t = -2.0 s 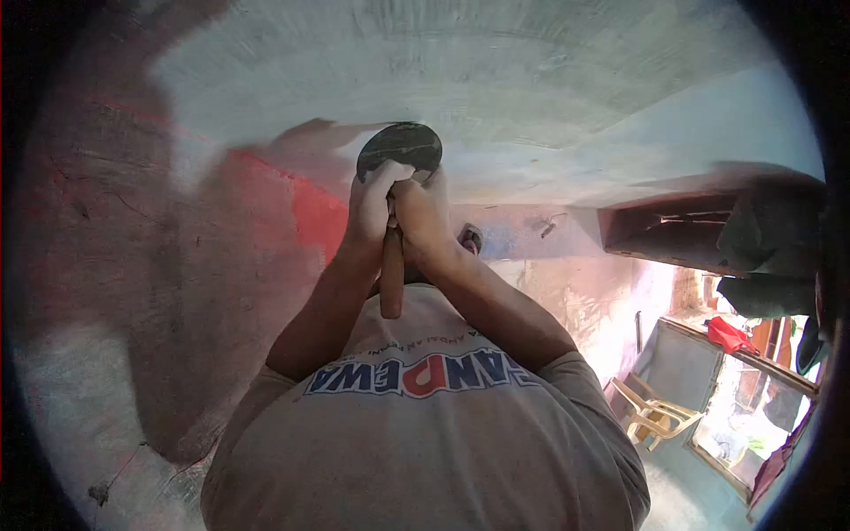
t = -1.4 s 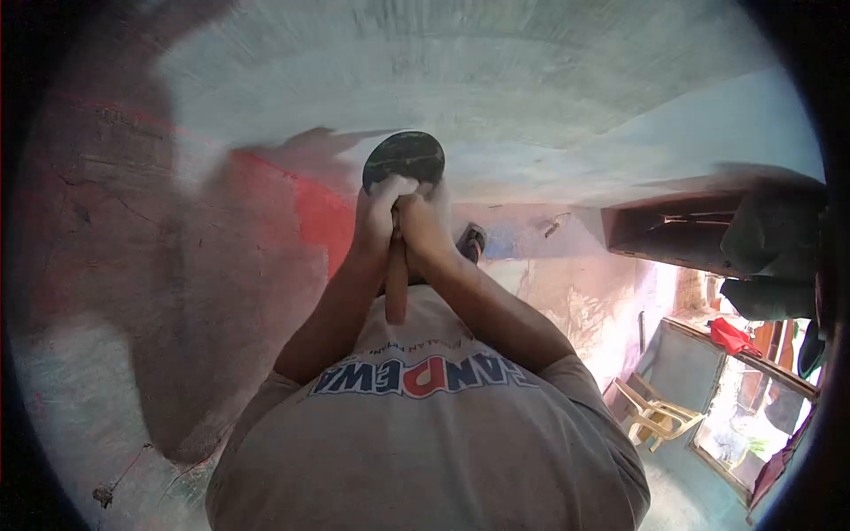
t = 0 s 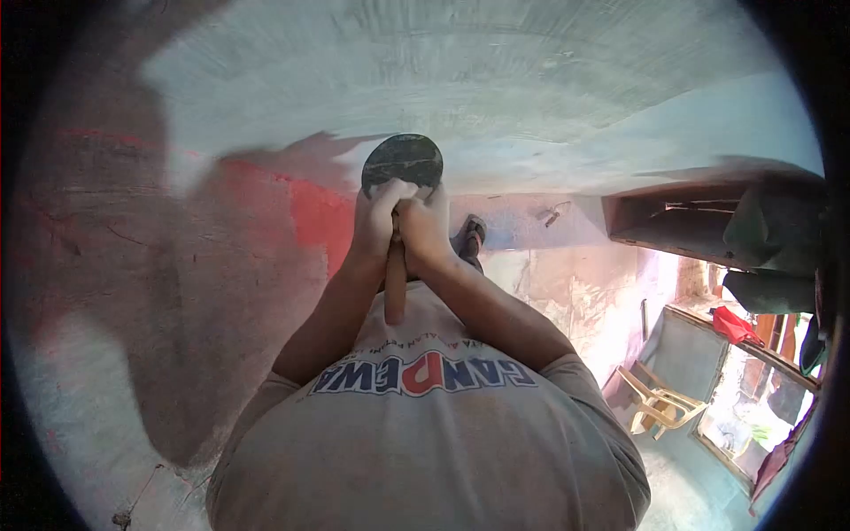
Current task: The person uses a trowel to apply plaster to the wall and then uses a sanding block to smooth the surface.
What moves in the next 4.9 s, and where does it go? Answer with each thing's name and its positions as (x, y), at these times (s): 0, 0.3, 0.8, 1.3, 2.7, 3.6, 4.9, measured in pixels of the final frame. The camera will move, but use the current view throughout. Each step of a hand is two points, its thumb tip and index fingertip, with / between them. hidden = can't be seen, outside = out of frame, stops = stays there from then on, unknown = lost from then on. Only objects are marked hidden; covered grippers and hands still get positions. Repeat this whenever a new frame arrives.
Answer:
oval-bladed trowel with wooden handle: (402, 167) (402, 166) (400, 164) (400, 165) (419, 186) (388, 160) (387, 165)
left hand: (405, 182)/(413, 173) (404, 183)/(410, 176) (403, 176)/(411, 171) (400, 180)/(407, 178) (390, 186)/(406, 188) (389, 170)/(408, 167) (368, 173)/(384, 169)
right hand: (398, 192)/(396, 178) (394, 195)/(392, 178) (394, 188)/(394, 170) (396, 196)/(395, 178) (410, 197)/(411, 192) (393, 189)/(386, 177) (381, 188)/(382, 169)

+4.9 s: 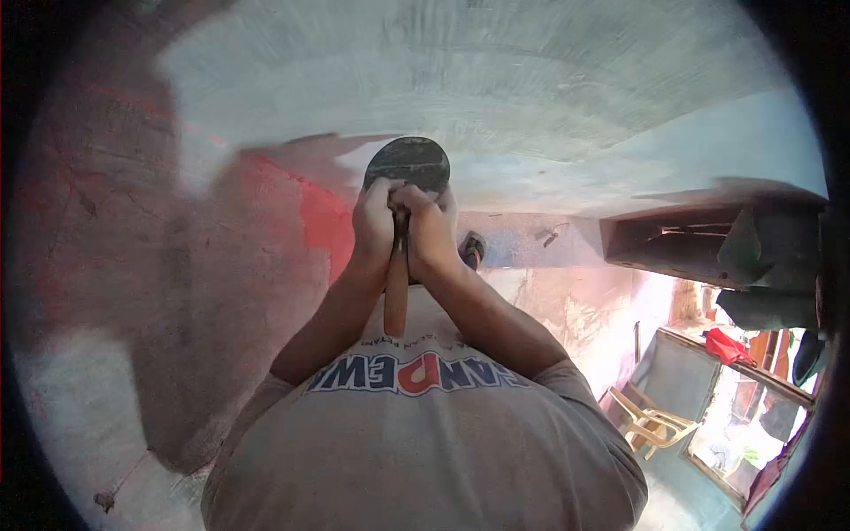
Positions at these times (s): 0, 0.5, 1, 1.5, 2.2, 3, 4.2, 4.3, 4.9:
right hand: (400, 188)/(402, 171) (401, 196)/(403, 177) (404, 187)/(402, 177) (401, 188)/(400, 177) (406, 189)/(406, 179) (398, 190)/(397, 183) (403, 188)/(400, 183) (399, 195)/(395, 191) (405, 188)/(405, 187)

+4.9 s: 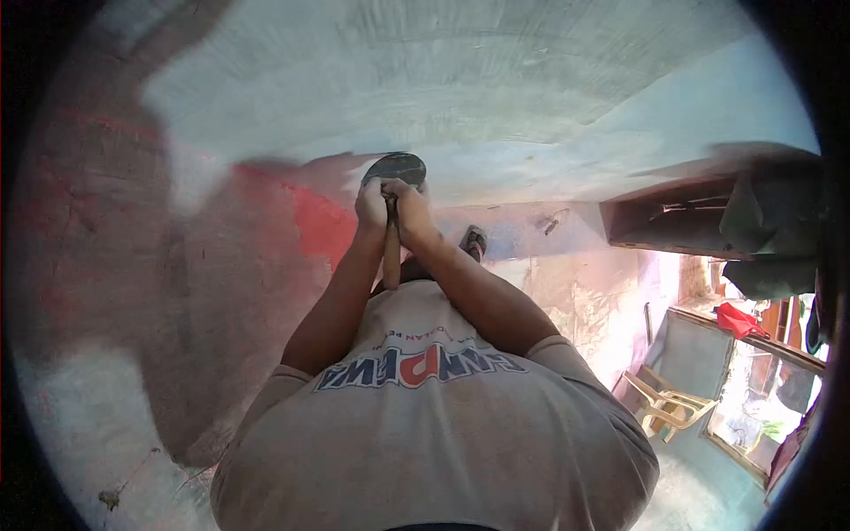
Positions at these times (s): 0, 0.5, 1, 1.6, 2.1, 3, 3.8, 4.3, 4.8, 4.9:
oval-bladed trowel with wooden handle: (394, 170) (398, 186) (380, 156) (380, 155) (378, 156) (380, 162) stops
left hand: (377, 183)/(392, 181) (377, 194)/(394, 193) (357, 169)/(376, 169) (356, 160)/(374, 158) (354, 168)/(371, 166) (364, 176)/(373, 170) (373, 178)/(378, 171) (372, 175)/(379, 168) (368, 178)/(375, 173) (367, 182)/(376, 179)
right hand: (390, 184)/(389, 183) (389, 201)/(389, 191) (372, 175)/(368, 170) (370, 172)/(367, 166) (368, 173)/(365, 166) (375, 186)/(372, 173) (378, 181)/(375, 172) (380, 178)/(379, 167) (375, 181)/(373, 172) (379, 184)/(378, 177)

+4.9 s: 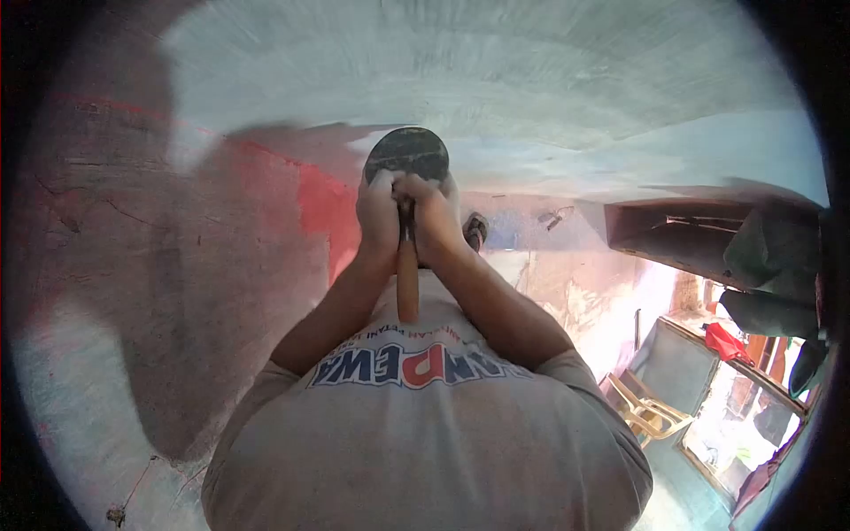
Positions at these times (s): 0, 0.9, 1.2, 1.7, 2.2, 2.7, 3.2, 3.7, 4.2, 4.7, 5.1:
oval-bladed trowel with wooden handle: (406, 158) (404, 160) (405, 161) (402, 159) (401, 158) (403, 174) (404, 183) (403, 169) (404, 166) (406, 164) (409, 171)
right hand: (403, 182)/(402, 174) (399, 182)/(398, 177) (402, 179)/(397, 175) (398, 181)/(397, 171) (399, 177)/(398, 173) (396, 194)/(392, 193) (401, 199)/(398, 197) (404, 194)/(402, 191) (403, 192)/(402, 179) (406, 188)/(402, 183) (405, 195)/(401, 186)

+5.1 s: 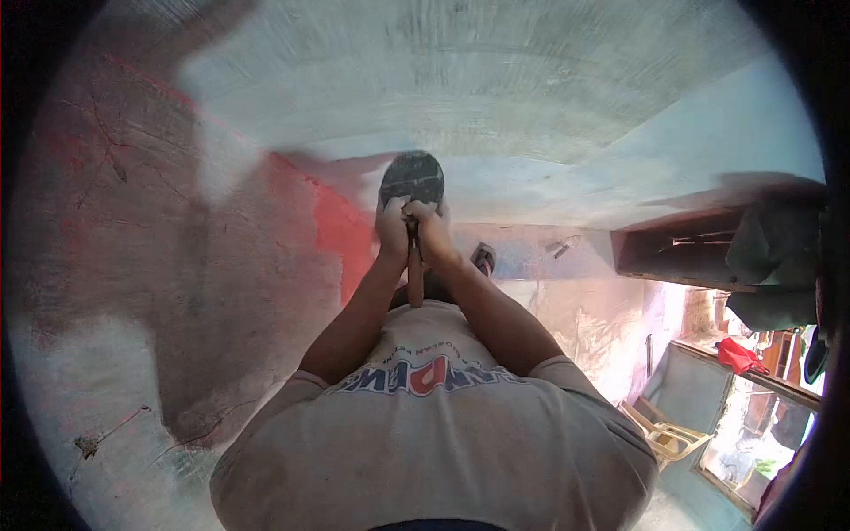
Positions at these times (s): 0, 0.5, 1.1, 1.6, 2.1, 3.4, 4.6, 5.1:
oval-bladed trowel with wooden handle: (413, 182) (410, 176) (403, 167) (408, 184) (410, 172) (476, 197) (380, 159) (387, 162)
left hand: (398, 190)/(405, 185) (394, 191)/(403, 183) (393, 193)/(397, 183) (394, 194)/(398, 187) (397, 186)/(400, 179) (458, 282)/(456, 258) (414, 206)/(422, 213) (410, 206)/(416, 215)
right hand: (409, 200)/(406, 193) (412, 198)/(410, 194) (399, 209)/(401, 197) (404, 200)/(403, 190) (405, 190)/(405, 179) (520, 224)/(556, 194) (408, 176)/(387, 149) (407, 176)/(382, 149)

